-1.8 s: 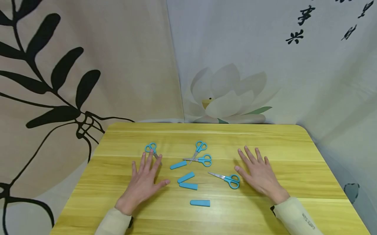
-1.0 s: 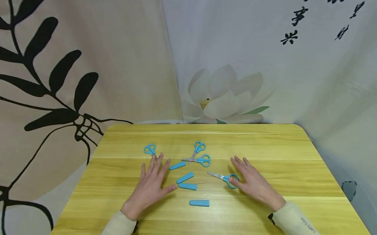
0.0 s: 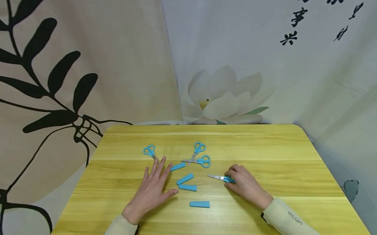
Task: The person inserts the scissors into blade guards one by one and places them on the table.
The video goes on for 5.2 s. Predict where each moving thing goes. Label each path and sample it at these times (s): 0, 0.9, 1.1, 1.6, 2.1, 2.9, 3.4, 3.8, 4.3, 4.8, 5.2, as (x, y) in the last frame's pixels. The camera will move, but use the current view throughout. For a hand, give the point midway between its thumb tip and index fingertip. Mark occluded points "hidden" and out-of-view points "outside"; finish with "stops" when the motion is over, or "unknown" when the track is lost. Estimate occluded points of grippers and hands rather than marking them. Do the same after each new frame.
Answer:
blue-handled scissors: (225, 179) (227, 178) (228, 178) (229, 178) (229, 178) (228, 179) (223, 175) (219, 174) (214, 173) stops
blue blade guard: (188, 187) (188, 187) (188, 187) (188, 187) (191, 189) (190, 191) (188, 179) (187, 175) (187, 173) (188, 173) (190, 172)
left hand: (172, 176) (186, 186) (189, 189) (192, 190) (188, 190) (187, 190) (185, 180) (184, 176) (186, 173) stops
right hand: (222, 180) (225, 179) (226, 179) (227, 179) (226, 179) (224, 181) (221, 176) (217, 175) (213, 175) stops

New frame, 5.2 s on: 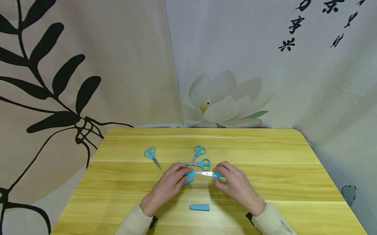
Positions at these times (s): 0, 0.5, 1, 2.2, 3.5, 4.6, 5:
blue blade guard: (190, 174) (191, 173) (192, 174) (194, 175) (197, 174) stops
left hand: (187, 174) (188, 174) (189, 174) (192, 175) (193, 173) stops

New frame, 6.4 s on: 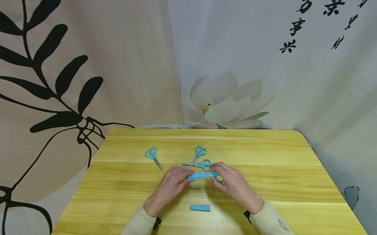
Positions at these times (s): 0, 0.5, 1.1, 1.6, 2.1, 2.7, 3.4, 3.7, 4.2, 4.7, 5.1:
blue-handled scissors: (210, 174) (210, 174) (210, 174) (208, 174) (208, 174) (209, 174) (208, 175) (210, 174) (211, 174) (217, 171) (227, 167)
blue blade guard: (196, 175) (197, 175) (197, 175) (197, 175) (198, 175) (199, 174) (201, 174) (201, 174) (202, 174) (206, 172) (218, 167)
left hand: (190, 177) (191, 176) (191, 176) (191, 176) (191, 176) (192, 176) (194, 176) (195, 176) (196, 176) (192, 174) (178, 174)
right hand: (207, 175) (206, 175) (205, 175) (205, 175) (204, 175) (205, 175) (204, 176) (206, 175) (207, 175) (214, 172) (224, 168)

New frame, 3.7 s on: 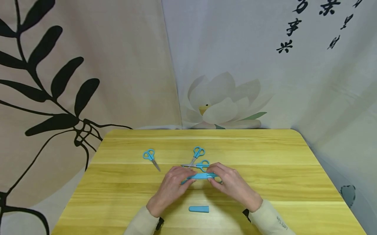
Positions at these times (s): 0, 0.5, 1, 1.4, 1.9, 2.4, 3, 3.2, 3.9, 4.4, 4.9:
blue-handled scissors: (208, 176) (208, 177) (213, 175) (225, 171) (233, 167) (236, 166) (235, 166) (237, 166) (243, 167) stops
blue blade guard: (199, 176) (199, 176) (204, 174) (215, 169) (224, 165) (227, 166) stops
left hand: (193, 177) (194, 178) (190, 176) (175, 175) (166, 175) (167, 176) (169, 177) (167, 176) (163, 178) (164, 179) (175, 181)
right hand: (204, 177) (205, 176) (211, 174) (222, 169) (230, 165) (232, 166) (226, 163) (215, 162) (193, 164) (194, 167) (198, 166)

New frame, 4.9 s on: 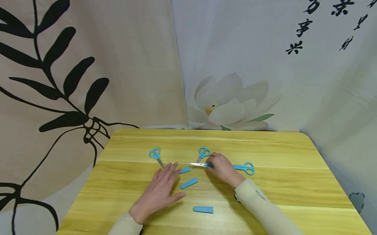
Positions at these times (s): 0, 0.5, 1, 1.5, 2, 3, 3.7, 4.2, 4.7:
blue-handled scissors: (206, 165) (216, 167) (224, 166) (225, 169) (226, 171) (225, 173) (221, 174) (218, 175) (218, 175)
blue blade guard: (189, 183) (189, 183) (189, 183) (192, 183) (193, 186) (194, 177) (191, 173) stops
left hand: (179, 181) (189, 185) (189, 186) (188, 186) (188, 185) (188, 176) (185, 172) stops
right hand: (203, 166) (213, 167) (221, 168) (222, 170) (223, 172) (222, 174) (218, 175) (215, 177) (215, 176)

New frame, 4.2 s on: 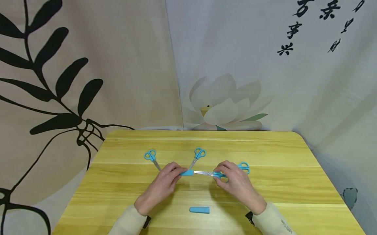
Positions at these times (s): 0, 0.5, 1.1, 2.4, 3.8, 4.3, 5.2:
blue-handled scissors: (214, 174) (214, 174) (212, 174) (209, 173) stops
blue blade guard: (187, 172) (188, 173) (189, 174) (192, 173) stops
left hand: (181, 173) (182, 173) (183, 174) (186, 173) (188, 173) (189, 174) (191, 175)
right hand: (211, 176) (211, 176) (209, 175) (206, 174) stops

